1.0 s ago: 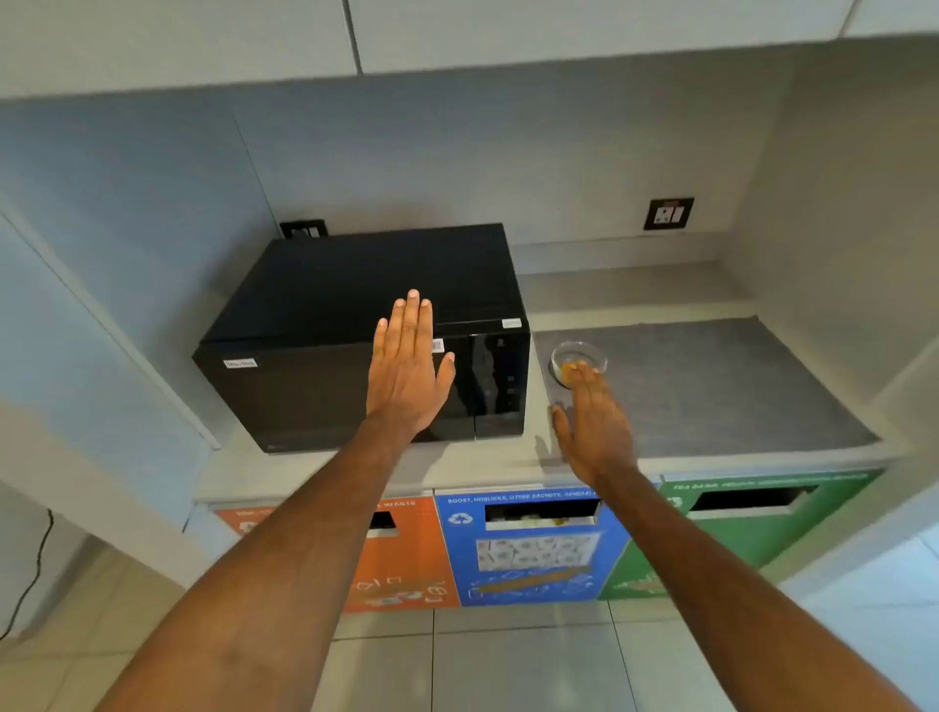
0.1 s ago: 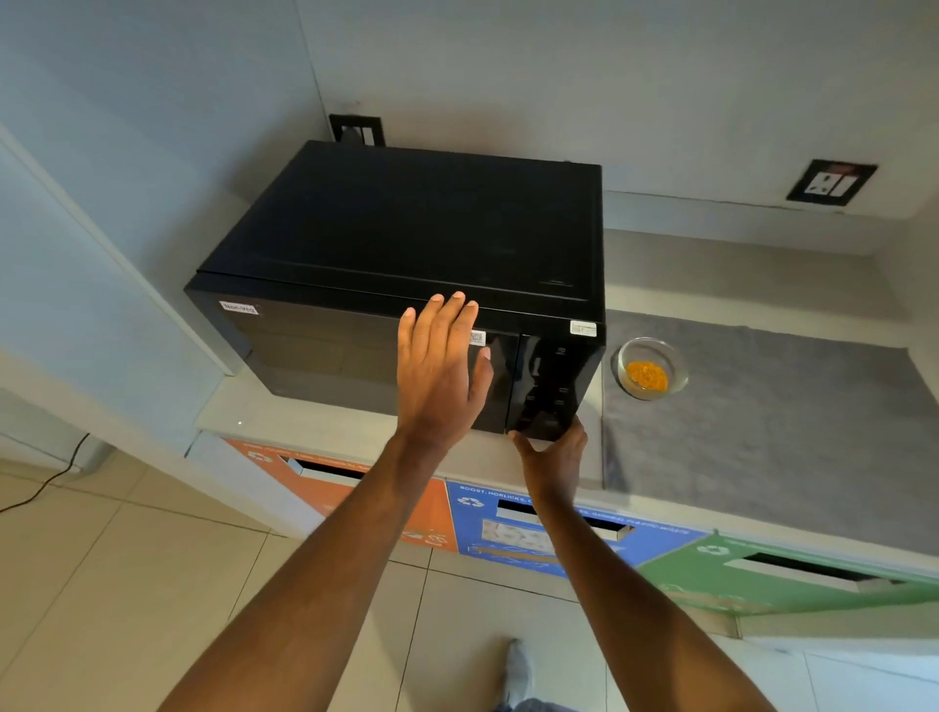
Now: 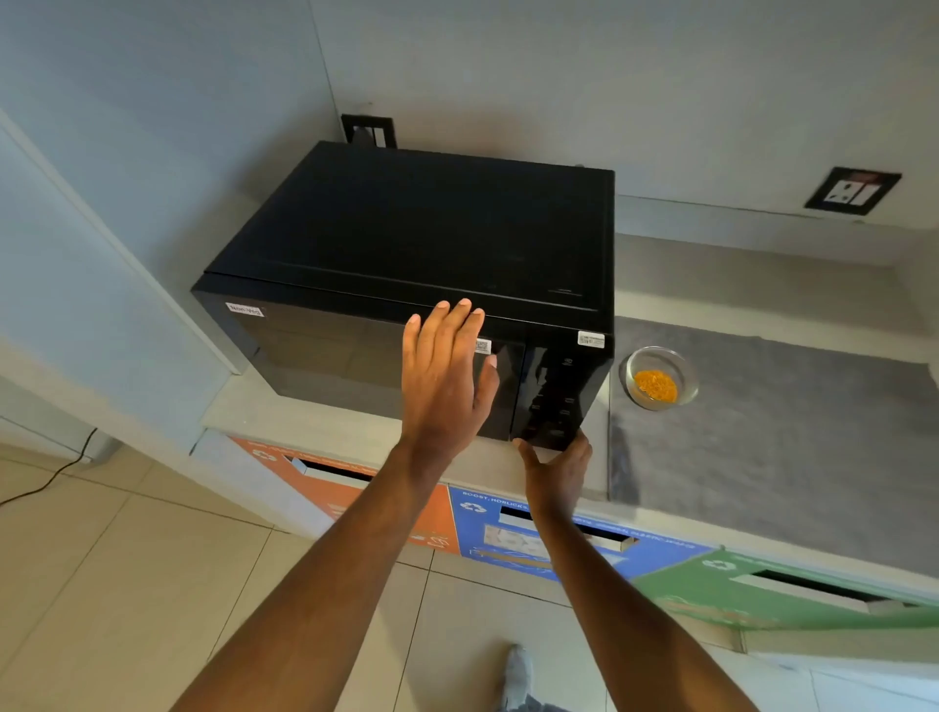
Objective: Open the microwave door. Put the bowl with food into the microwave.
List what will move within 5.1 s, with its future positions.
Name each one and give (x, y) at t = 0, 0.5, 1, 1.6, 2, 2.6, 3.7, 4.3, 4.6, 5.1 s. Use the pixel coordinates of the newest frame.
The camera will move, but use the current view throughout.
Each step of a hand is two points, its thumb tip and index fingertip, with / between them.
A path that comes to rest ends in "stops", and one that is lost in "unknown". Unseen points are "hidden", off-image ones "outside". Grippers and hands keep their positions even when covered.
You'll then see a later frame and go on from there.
black microwave door: (370, 363) (368, 366) (364, 375) (327, 412) (281, 441) (235, 428) stops
small glass bowl of orange food: (659, 379) (659, 379) (659, 379) (659, 379) (659, 379) (659, 379) (661, 381) (663, 395) (653, 439) (555, 509)
left hand: (486, 353)/(471, 311) (488, 355)/(472, 316) (470, 381)/(466, 345) (352, 462)/(340, 422) (272, 523)/(190, 453) (351, 523)/(307, 442) (645, 386)/(646, 369) (643, 411)/(640, 377) (640, 448)/(638, 416) (518, 514)/(516, 489)
right hand: (517, 443)/(568, 428) (520, 439)/(568, 434) (541, 443)/(589, 417) (541, 399)/(568, 346) (535, 411)/(567, 348) (564, 416)/(600, 361) (697, 390)/(698, 376) (689, 413)/(699, 396) (685, 453)/(691, 445) (573, 532)/(586, 520)

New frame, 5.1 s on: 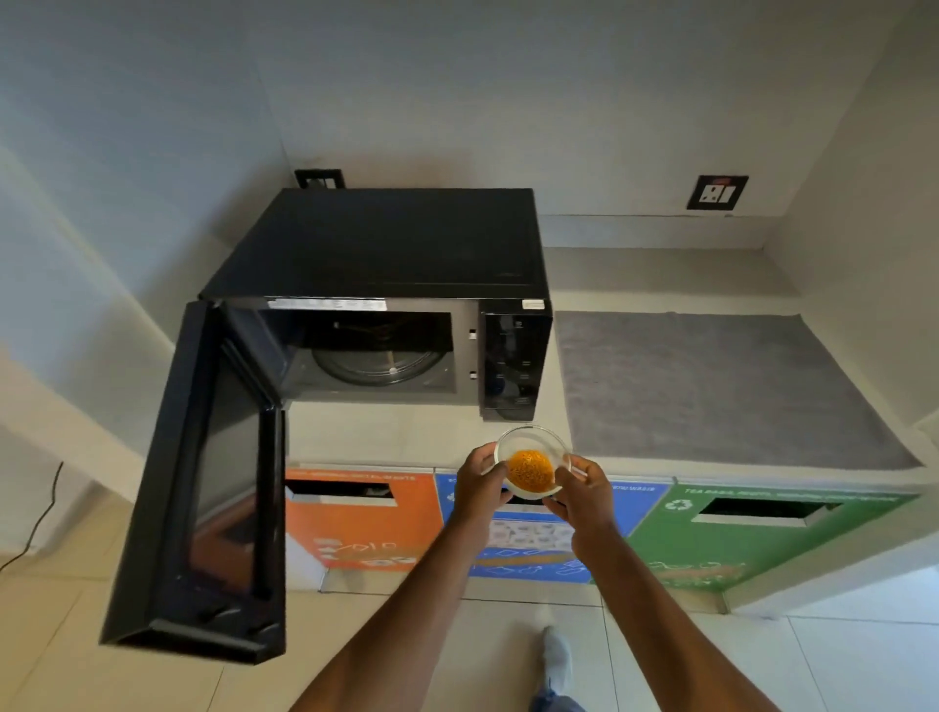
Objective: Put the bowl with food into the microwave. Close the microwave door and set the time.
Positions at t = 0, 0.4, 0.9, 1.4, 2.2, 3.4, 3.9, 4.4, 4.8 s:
black microwave door: (217, 477) (217, 477) (217, 477) (217, 477) (217, 477) (201, 463) (288, 454) (347, 380) (352, 361)
small glass bowl of orange food: (531, 462) (441, 445) (386, 363) (380, 335) (378, 330) (361, 335) (361, 335) hidden hidden
left hand: (501, 464)/(496, 448) (411, 446)/(408, 433) (360, 371)/(358, 364) (356, 335)/(354, 331) (356, 337)/(347, 330) (304, 422)/(230, 380) (362, 408)/(303, 370) (466, 351)/(432, 314) (459, 334)/(445, 290)
right hand: (548, 470)/(558, 462) (463, 445)/(473, 434) (408, 364)/(413, 358) (397, 336)/(397, 321) (396, 330)/(404, 319) (452, 339)/(473, 305) (482, 343)/(502, 306) (489, 333)/(501, 303) (482, 337)/(500, 304)

